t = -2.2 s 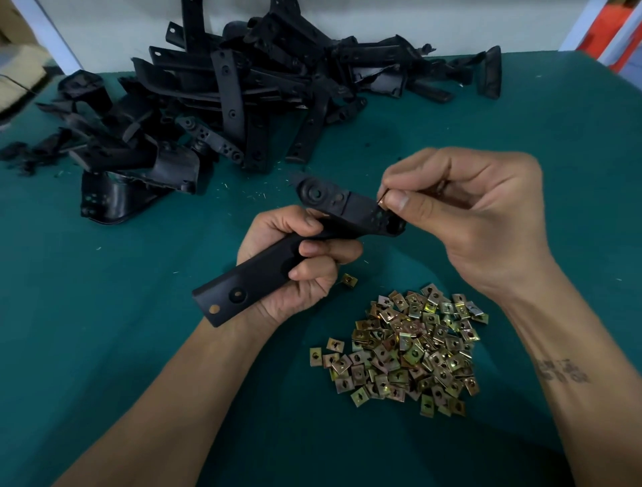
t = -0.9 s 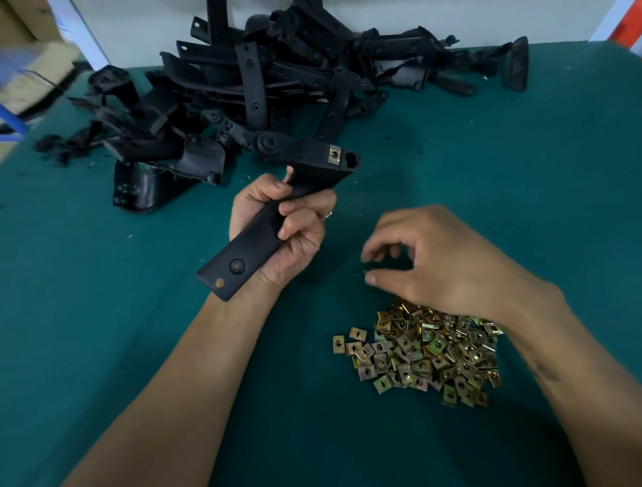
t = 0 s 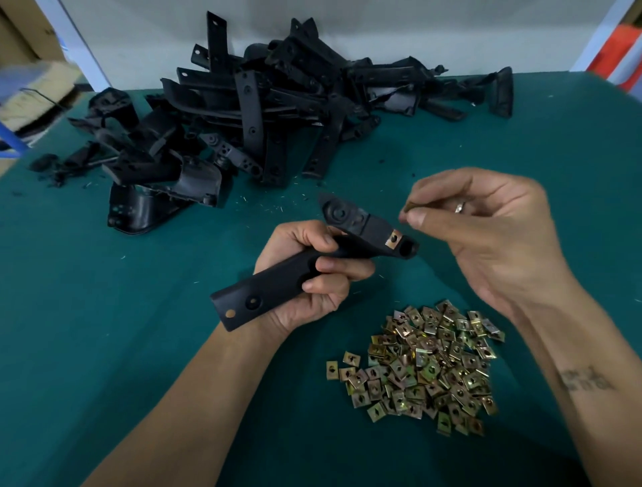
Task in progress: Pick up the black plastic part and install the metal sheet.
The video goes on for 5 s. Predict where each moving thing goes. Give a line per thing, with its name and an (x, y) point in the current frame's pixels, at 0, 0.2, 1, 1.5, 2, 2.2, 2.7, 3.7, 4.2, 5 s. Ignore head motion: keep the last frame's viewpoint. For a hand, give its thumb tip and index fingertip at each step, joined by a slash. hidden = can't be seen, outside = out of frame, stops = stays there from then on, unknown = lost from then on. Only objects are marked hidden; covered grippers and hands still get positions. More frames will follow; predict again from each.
brass metal clip: (394, 239) (402, 247) (402, 253) (397, 252) (399, 246) (402, 249) (399, 248) (406, 254) (407, 249) (398, 233)
brass metal clip: (407, 211) (408, 202) (391, 216) (375, 222) (384, 209) (385, 213) (379, 213) (380, 218) (385, 215) (372, 204)
left hand: (357, 251)/(373, 239) (364, 255)/(379, 244) (361, 258)/(359, 241) (360, 257)/(365, 241) (356, 255)/(346, 233) (356, 254)/(342, 233) (358, 255)/(351, 235) (371, 260)/(377, 243) (362, 260)/(363, 244) (363, 257)/(367, 236)
right hand: (403, 225)/(418, 200) (397, 221)/(410, 180) (391, 216)/(394, 188) (379, 219)/(383, 208) (390, 207)/(396, 193) (391, 210)/(395, 196) (381, 208)/(386, 195) (384, 210)/(399, 195) (389, 211)/(409, 203) (368, 230)/(375, 196)

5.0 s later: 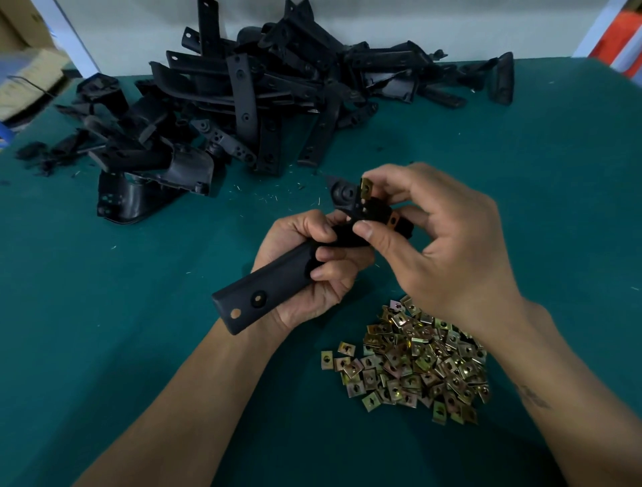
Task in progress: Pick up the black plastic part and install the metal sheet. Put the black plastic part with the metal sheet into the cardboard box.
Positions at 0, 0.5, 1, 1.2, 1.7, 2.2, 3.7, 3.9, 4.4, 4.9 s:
black plastic bracket: (305, 259) (358, 228) (361, 225) (359, 226) (358, 218) outside hidden hidden hidden hidden
black plastic bracket: (323, 124) (323, 124) (323, 124) (323, 124) (323, 124) (323, 124) (323, 124) (323, 124) (332, 103) (307, 193)
brass metal clip: (393, 220) (435, 191) (441, 190) (440, 191) (433, 173) outside hidden hidden hidden hidden
brass metal clip: (366, 189) (407, 165) (410, 165) (405, 173) (393, 156) outside hidden hidden hidden hidden
left hand: (357, 244)/(361, 224) (356, 234)/(384, 211) (356, 234)/(385, 213) (354, 236)/(385, 213) (347, 219)/(377, 200) outside (315, 212)/(341, 201) (296, 202)/(313, 189) (287, 201)/(301, 186) (294, 156)/(328, 159)
right hand: (363, 218)/(370, 182) (404, 191)/(414, 156) (411, 190)/(416, 160) (410, 191)/(414, 170) (397, 175)/(420, 134) outside (640, 263)/(639, 253) (378, 172)/(379, 171) (307, 149)/(331, 162) (326, 227)/(343, 252)

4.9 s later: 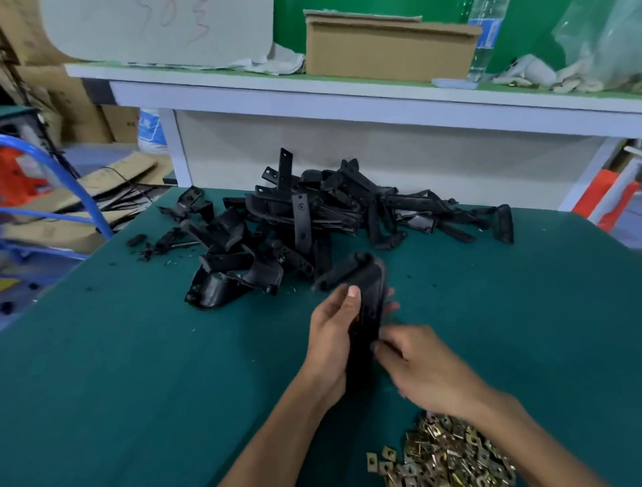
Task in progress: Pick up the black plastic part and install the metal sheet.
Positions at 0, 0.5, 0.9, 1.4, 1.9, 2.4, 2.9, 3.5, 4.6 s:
black plastic bracket: (367, 316) (370, 343) (374, 353) (379, 353) (396, 360) (390, 359) (396, 362) (396, 360) (381, 354)
brass metal clip: hidden hidden hidden (459, 334) (452, 319) (443, 323) (445, 335) (435, 333) (420, 327)
left hand: (358, 286)/(377, 287) (376, 302)/(381, 309) (375, 311)/(379, 316) (381, 309)/(384, 325) (397, 320)/(397, 336) (395, 322)/(406, 328) (399, 326)/(413, 338) (401, 326)/(405, 339) (395, 319)/(398, 327)
right hand: (372, 341)/(386, 364) (447, 338)/(455, 361) (439, 424)/(437, 413) (457, 346)/(457, 337) (445, 323)/(449, 317) (439, 325)/(441, 313) (448, 329)/(454, 318) (441, 338)/(445, 334) (446, 413)/(438, 400)

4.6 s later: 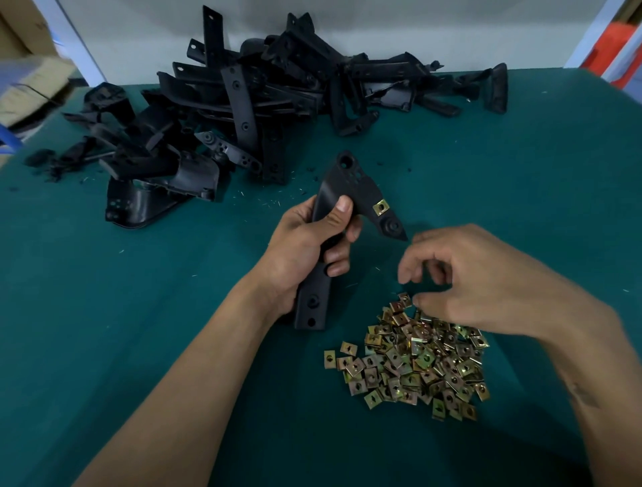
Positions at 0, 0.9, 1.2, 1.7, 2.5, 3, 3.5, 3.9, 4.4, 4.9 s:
black plastic bracket: (323, 241) (322, 241) (322, 245) (337, 261) (338, 257) (338, 259) (338, 255) (334, 254) stops
brass metal clip: (381, 208) (377, 205) (382, 215) (402, 245) (407, 245) (407, 245) (405, 244) (398, 239) (398, 225) (397, 228)
brass metal clip: (404, 299) (383, 261) (411, 226) (402, 199) (408, 194) (406, 199) (399, 197) (390, 195) (383, 185) (377, 191)
left hand: (350, 202)/(356, 212) (347, 201)/(352, 210) (350, 206)/(359, 209) (373, 230)/(386, 239) (376, 228)/(382, 239) (376, 228)/(382, 235) (374, 228)/(381, 241) (367, 223)/(375, 236) (366, 215)/(375, 229) (364, 216)/(370, 235)
right hand: (412, 297)/(403, 285) (376, 266)/(385, 283) (417, 223)/(402, 251) (412, 206)/(401, 198) (410, 201)/(415, 194) (406, 202)/(420, 201) (418, 194)/(414, 202) (433, 188)/(395, 201) (376, 229)/(390, 186) (372, 240)/(385, 192)

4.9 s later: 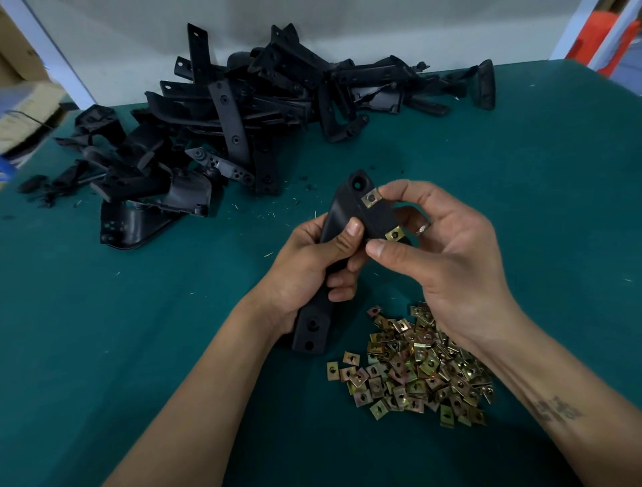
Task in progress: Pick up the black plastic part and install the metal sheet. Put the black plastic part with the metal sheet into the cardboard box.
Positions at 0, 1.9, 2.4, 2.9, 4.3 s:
black plastic bracket: (327, 114) (327, 114) (327, 114) (327, 114) (402, 161)

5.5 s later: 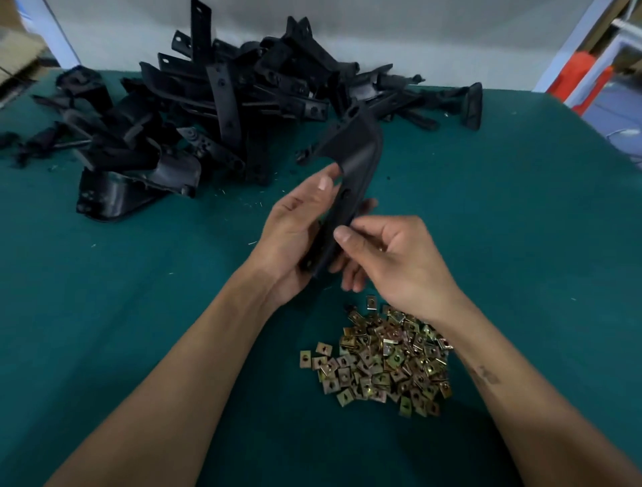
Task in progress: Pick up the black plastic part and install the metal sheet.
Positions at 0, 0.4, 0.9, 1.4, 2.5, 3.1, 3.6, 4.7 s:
black plastic bracket: (351, 191) (324, 225) (321, 247) (320, 251) (322, 254) (325, 248) (319, 249) (330, 263)
brass metal clip: hidden hidden hidden (353, 302) (392, 235) (331, 328) (327, 332) (397, 191)
left hand: (331, 178)/(346, 170) (328, 197)/(341, 202) (338, 208)/(357, 219) (352, 214)/(367, 212) (352, 214)/(368, 238) (345, 203)/(359, 234) (339, 203)/(352, 230) (361, 241)/(383, 235)
right hand: (336, 232)/(339, 257) (369, 305)/(372, 276) (364, 306)/(363, 289) (359, 305)/(354, 301) (390, 254)/(400, 241) (369, 301)/(364, 292) (316, 334)/(328, 325) (393, 196)/(403, 175)

